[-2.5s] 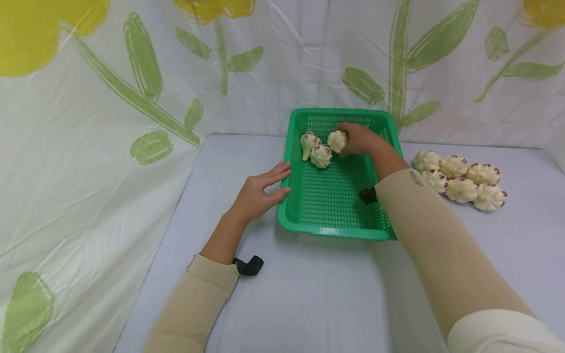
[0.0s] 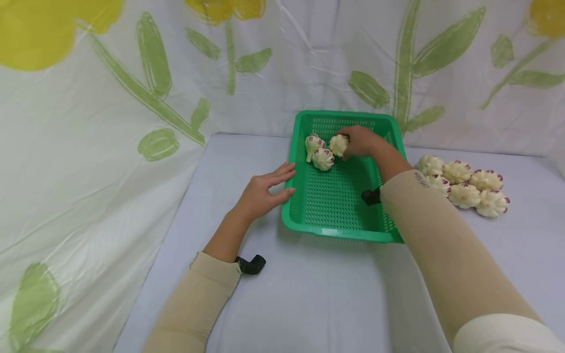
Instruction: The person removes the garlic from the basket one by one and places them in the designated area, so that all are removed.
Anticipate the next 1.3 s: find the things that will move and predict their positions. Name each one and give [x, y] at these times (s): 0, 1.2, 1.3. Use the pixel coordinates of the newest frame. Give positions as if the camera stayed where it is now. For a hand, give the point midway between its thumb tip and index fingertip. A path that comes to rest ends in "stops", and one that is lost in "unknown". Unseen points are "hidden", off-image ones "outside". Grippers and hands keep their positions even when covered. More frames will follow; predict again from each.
white garlic bulb with purple streaks: [339, 145] [350, 131] [354, 131]
right hand: [336, 145] [345, 133] [346, 132]

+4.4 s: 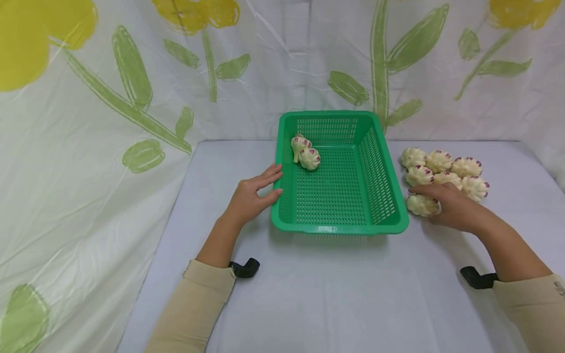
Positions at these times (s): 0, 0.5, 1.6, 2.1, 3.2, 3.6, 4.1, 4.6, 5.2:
right hand: [416, 205] [417, 205] [421, 203] [425, 189] [359, 144] [323, 134] [306, 124] [296, 127] [298, 144]

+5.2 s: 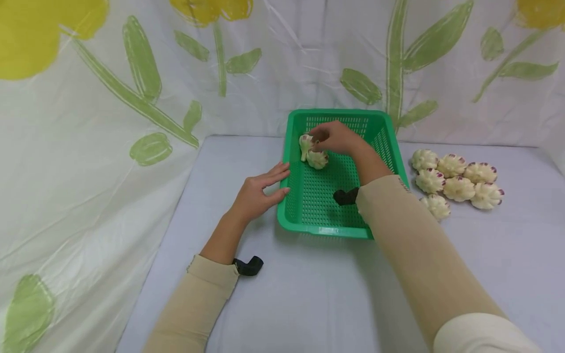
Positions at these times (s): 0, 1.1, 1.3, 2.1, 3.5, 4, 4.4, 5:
right hand: [307, 142] [307, 163] [306, 165] [307, 165] stops

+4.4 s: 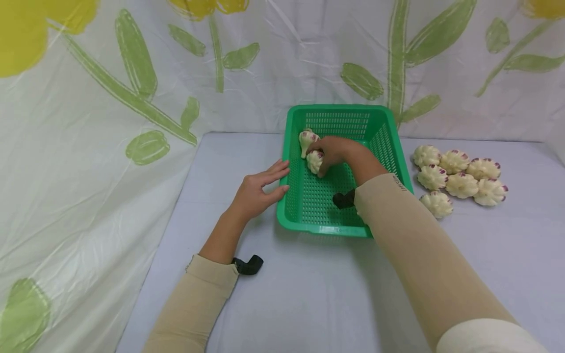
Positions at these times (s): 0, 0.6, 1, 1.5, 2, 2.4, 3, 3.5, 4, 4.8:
white garlic bulb with purple streaks: [315, 162] [316, 161] [313, 161] [317, 154] [337, 130] [367, 133] [416, 147] [462, 165] [483, 196] [477, 211]
right hand: [309, 165] [310, 165] [308, 163] [311, 156] [330, 134] [356, 135] [403, 150] [452, 166] [470, 196] [466, 211]

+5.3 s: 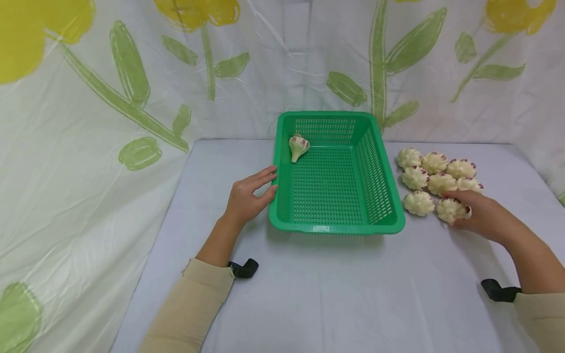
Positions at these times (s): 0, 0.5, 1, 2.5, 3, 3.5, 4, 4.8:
right hand: [444, 210] [444, 208] [442, 206] [442, 189] [414, 148] [352, 131] [315, 130] [292, 139]

